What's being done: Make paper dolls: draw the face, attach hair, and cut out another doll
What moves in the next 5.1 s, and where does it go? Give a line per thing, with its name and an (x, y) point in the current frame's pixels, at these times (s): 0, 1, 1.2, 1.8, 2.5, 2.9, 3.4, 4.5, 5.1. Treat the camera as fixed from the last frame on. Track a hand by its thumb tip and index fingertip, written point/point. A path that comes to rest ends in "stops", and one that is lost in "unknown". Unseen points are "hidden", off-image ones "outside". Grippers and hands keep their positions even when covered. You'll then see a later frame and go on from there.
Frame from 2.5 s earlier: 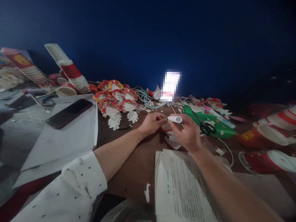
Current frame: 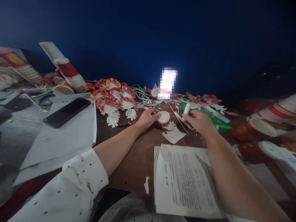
white glue tube: (187, 110) (183, 109) (183, 109) (186, 108) (189, 106) (190, 108) (182, 112) (178, 112) (178, 111)
white paper doll body cutout: (171, 126) (171, 126) (171, 126) (173, 129) (174, 117) (168, 118) hidden (165, 124) (165, 123)
right hand: (182, 113)/(186, 118) (177, 111)/(180, 112) (177, 111)/(180, 112) (179, 110)/(182, 111) (182, 108)/(184, 110) (181, 110)/(183, 109) (174, 116)/(177, 110) (172, 115)/(173, 113) (173, 115)/(174, 112)

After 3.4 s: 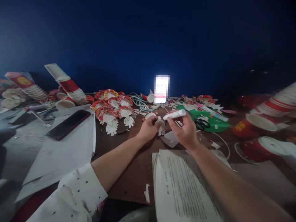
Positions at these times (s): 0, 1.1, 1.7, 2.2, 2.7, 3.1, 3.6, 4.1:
white glue tube: (175, 115) (172, 116) (172, 115) (176, 113) (177, 114) (185, 110) (178, 118) hidden
right hand: (168, 119)/(171, 113) (167, 119)/(168, 116) (167, 118)/(169, 115) (169, 117)/(172, 114) (170, 118)/(172, 114) (179, 113)/(182, 112) (183, 117)/(180, 116) (174, 116)/(173, 113)

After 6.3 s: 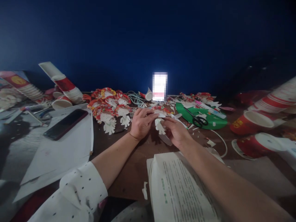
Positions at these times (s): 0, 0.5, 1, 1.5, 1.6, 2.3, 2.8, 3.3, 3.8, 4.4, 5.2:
round paper doll head with red headdress: (160, 113) (160, 113) (161, 112) (166, 110) (167, 109) (162, 111) (160, 111) (159, 111) (159, 111) (161, 110) (166, 110)
white paper doll body cutout: (160, 126) (161, 125) (161, 125) (165, 124) (166, 123) (162, 125) (161, 125) (161, 125) (160, 125) (162, 125) (167, 124)
left hand: (156, 116)/(159, 115) (155, 117)/(160, 115) (155, 117)/(160, 115) (152, 116)/(156, 108) (152, 115)/(150, 107) (161, 116)/(158, 116) (161, 115)/(158, 114) (160, 115)/(157, 115) (160, 115)/(157, 115) (161, 115)/(158, 115) (166, 120)/(162, 117)
right hand: (160, 122)/(162, 117) (161, 121)/(164, 117) (161, 120)/(163, 117) (165, 116)/(166, 116) (166, 115)/(169, 115) (161, 117)/(162, 119) (160, 120)/(160, 117) (160, 120)/(160, 116) (159, 119)/(160, 116) (161, 116)/(162, 117) (165, 114)/(165, 115)

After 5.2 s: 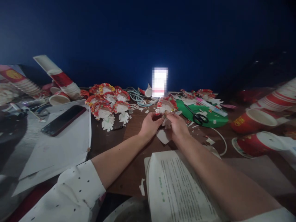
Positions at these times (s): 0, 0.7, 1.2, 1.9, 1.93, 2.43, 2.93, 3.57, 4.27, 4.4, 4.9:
round paper doll head with red headdress: (166, 107) (165, 107) (166, 107) (163, 108) (163, 108) (162, 107) (162, 107) (162, 107) (160, 107) (159, 107) (157, 109)
white paper doll body cutout: (166, 121) (165, 121) (165, 121) (163, 122) (163, 122) (163, 122) (162, 122) (163, 122) (162, 120) (161, 120) (156, 123)
left hand: (166, 117)/(162, 114) (165, 116)/(162, 115) (165, 117)/(162, 115) (163, 112)/(159, 111) stops
right hand: (164, 111)/(165, 112) (164, 111)/(165, 114) (164, 111)/(165, 113) (162, 113)/(162, 114) (162, 113)/(162, 114) (163, 111)/(162, 113) (161, 112)/(161, 114) (161, 113)/(162, 114) (165, 109)/(162, 113) (167, 109)/(162, 113) (157, 117)/(157, 114)

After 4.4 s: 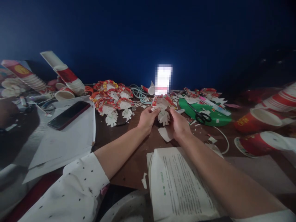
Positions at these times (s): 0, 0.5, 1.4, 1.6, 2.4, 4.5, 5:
round paper doll head with red headdress: (162, 104) (160, 107) (166, 109) (165, 109) (160, 107) hidden (103, 98)
white paper doll body cutout: (164, 117) (159, 120) (163, 125) (162, 125) (160, 121) hidden (107, 106)
left hand: (162, 108)/(160, 108) (163, 109)/(158, 108) (168, 113)/(162, 109) (166, 112)/(161, 109) (162, 110)/(157, 107) unknown
right hand: (170, 106)/(165, 110) (160, 114)/(160, 111) (165, 110)/(165, 107) (164, 109)/(164, 107) (161, 114)/(163, 110) (161, 113)/(158, 116) (160, 113)/(158, 117)

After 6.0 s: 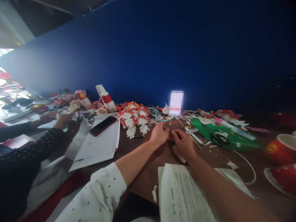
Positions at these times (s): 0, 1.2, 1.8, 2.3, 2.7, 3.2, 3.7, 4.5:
left hand: (167, 128)/(168, 124) (172, 135)/(174, 132) (174, 136)/(178, 134) (173, 138)/(179, 135) (169, 131)/(172, 128) (163, 123)/(163, 124) (165, 123)/(165, 123) (195, 131)/(187, 127)
right hand: (173, 131)/(171, 133) (175, 131)/(172, 132) (177, 133)/(173, 133) (177, 134)/(173, 135) (177, 132)/(174, 134) (175, 134)/(172, 136) (175, 135)/(172, 137) (175, 134)/(177, 143)

